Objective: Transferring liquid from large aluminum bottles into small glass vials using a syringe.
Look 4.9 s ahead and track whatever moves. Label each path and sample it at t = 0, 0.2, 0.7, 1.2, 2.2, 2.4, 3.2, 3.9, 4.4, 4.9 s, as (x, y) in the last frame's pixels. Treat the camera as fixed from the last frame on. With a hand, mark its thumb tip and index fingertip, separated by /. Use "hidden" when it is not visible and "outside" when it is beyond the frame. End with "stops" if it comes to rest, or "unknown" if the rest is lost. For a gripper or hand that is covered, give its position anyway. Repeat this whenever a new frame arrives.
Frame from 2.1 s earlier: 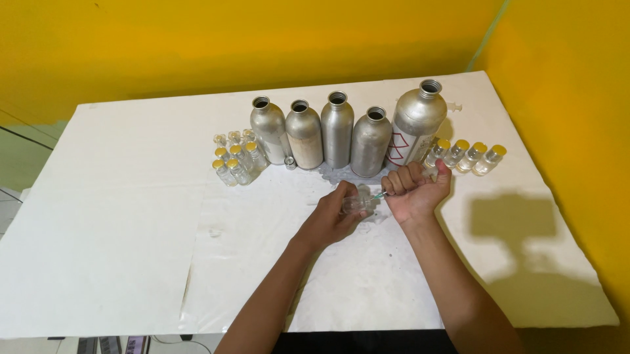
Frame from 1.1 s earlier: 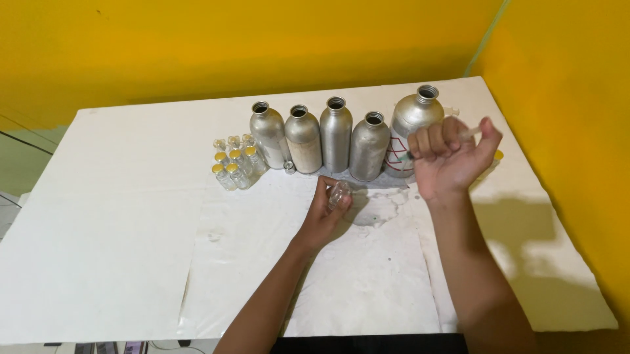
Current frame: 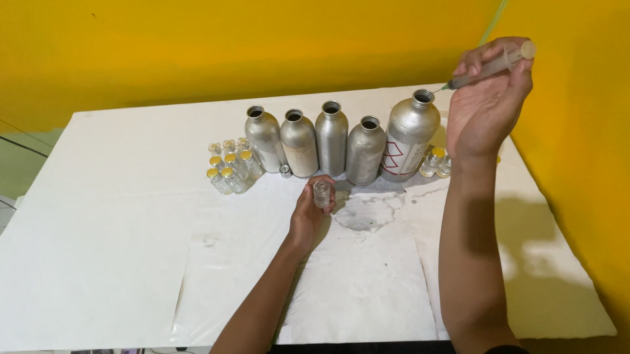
clear plastic syringe with green needle hub: (487, 69) (480, 69) (455, 75) (439, 77) (425, 72) (423, 70) (419, 63) hidden hidden hidden
right hand: (525, 62)/(494, 58) (520, 62)/(485, 57) (468, 58)/(461, 50) (457, 53)/(433, 56) (432, 36)/(413, 43) (426, 38)/(406, 42) (416, 42)/(397, 50) (422, 42)/(406, 45) (429, 34)/(409, 31) (437, 29)/(419, 41)

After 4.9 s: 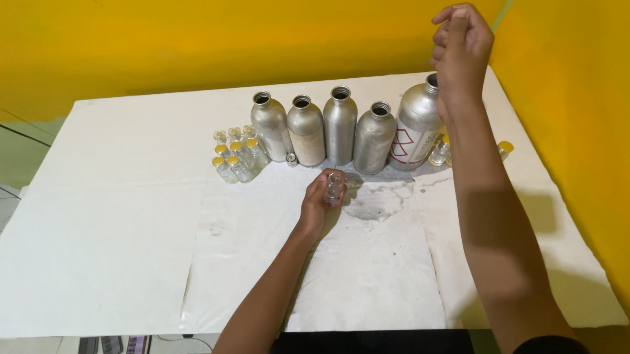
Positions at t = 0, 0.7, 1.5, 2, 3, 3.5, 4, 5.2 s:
clear plastic syringe with green needle hub: hidden (495, 25) (428, 171) (416, 173) (415, 179) (419, 176) (460, 113) (495, 50)
small uncapped clear glass vial: (334, 187) (337, 189) (352, 199) (355, 202) (360, 199) (361, 200) (342, 188) (337, 187)
left hand: (324, 175)/(345, 180) (329, 176)/(349, 184) (367, 205)/(363, 195) (371, 212)/(364, 187) (373, 209)/(363, 196) (374, 207)/(372, 196) (328, 176)/(349, 175) (328, 175)/(346, 180)
right hand: (457, 13)/(437, 26) outside/(505, 7) (479, 152)/(443, 175) (459, 152)/(430, 178) (457, 155)/(430, 179) (458, 154)/(435, 178) (502, 96)/(467, 111) (532, 43)/(493, 51)

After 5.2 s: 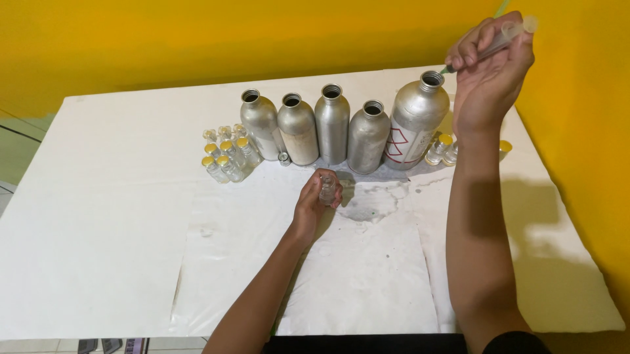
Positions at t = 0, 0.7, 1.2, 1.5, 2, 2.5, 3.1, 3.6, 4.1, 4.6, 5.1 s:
clear plastic syringe with green needle hub: (489, 46) (475, 49) (468, 56) (467, 59) (468, 61) (466, 61) stops
right hand: (528, 38)/(488, 46) (448, 35)/(455, 32) (429, 45)/(447, 44) (434, 71)/(448, 55) (438, 62)/(448, 57) (437, 59)/(449, 58) (434, 51)/(435, 40) (442, 44)/(445, 44) (441, 45)/(455, 41) (441, 46)/(454, 44) (439, 49)/(447, 48)

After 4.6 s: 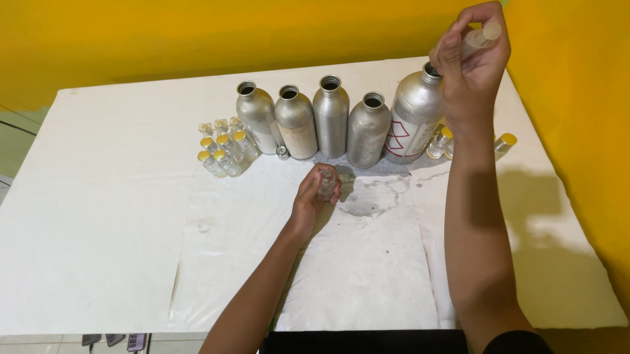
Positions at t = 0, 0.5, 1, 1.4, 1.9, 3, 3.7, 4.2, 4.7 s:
clear plastic syringe with green needle hub: (468, 46) (467, 46) (457, 39) (452, 41) (435, 43) (434, 37) (433, 46) (432, 52) hidden
right hand: (444, 34)/(458, 31) (442, 37)/(450, 36) (466, 26)/outside (466, 14)/(444, 10) (443, 6)/(427, 12) (438, 3)/(431, 0) outside/(407, 8) outside/(435, 22) unknown

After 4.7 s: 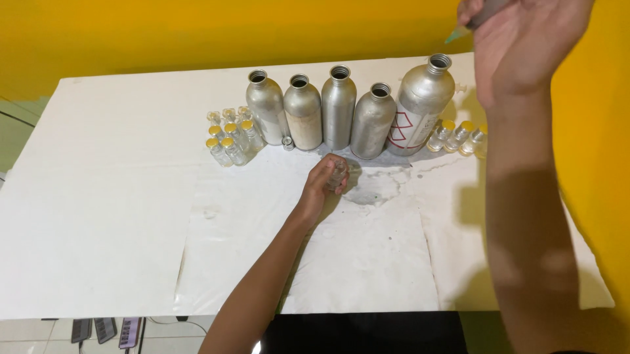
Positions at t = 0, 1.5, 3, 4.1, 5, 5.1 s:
clear plastic syringe with green needle hub: hidden (418, 157) (413, 162) (452, 121) (547, 27) (544, 30)
small uncapped clear glass vial: (336, 176) (348, 180) (352, 182) (339, 167) stops
left hand: (330, 160)/(345, 167) (365, 186)/(352, 164) (368, 197)/(357, 173) (332, 161)/(351, 157) (317, 158)/(345, 160) (317, 158)/(345, 161)

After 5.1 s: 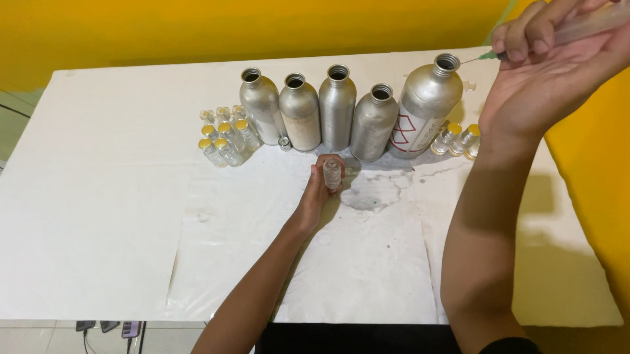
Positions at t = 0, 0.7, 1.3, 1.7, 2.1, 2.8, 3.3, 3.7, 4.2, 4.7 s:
clear plastic syringe with green needle hub: (566, 33) (503, 35) (390, 62) (385, 62) (385, 63) (384, 61) (393, 55) (395, 56) (392, 57) (383, 65)
left hand: (313, 164)/(344, 166) (315, 166)/(346, 168) (313, 165)/(345, 171) (314, 164)/(346, 172) (314, 165)/(345, 172) (315, 165)/(345, 174) (314, 166)/(347, 175) (313, 166)/(346, 176) stops
right hand: outside/(565, 28) (555, 27)/(493, 22) (404, 33)/(380, 36) (389, 35)/(363, 39) (391, 37)/(369, 41) (391, 34)/(371, 43) (407, 25)/(381, 14) (412, 26)/(392, 31) (402, 28)/(376, 34) (390, 34)/(377, 46)

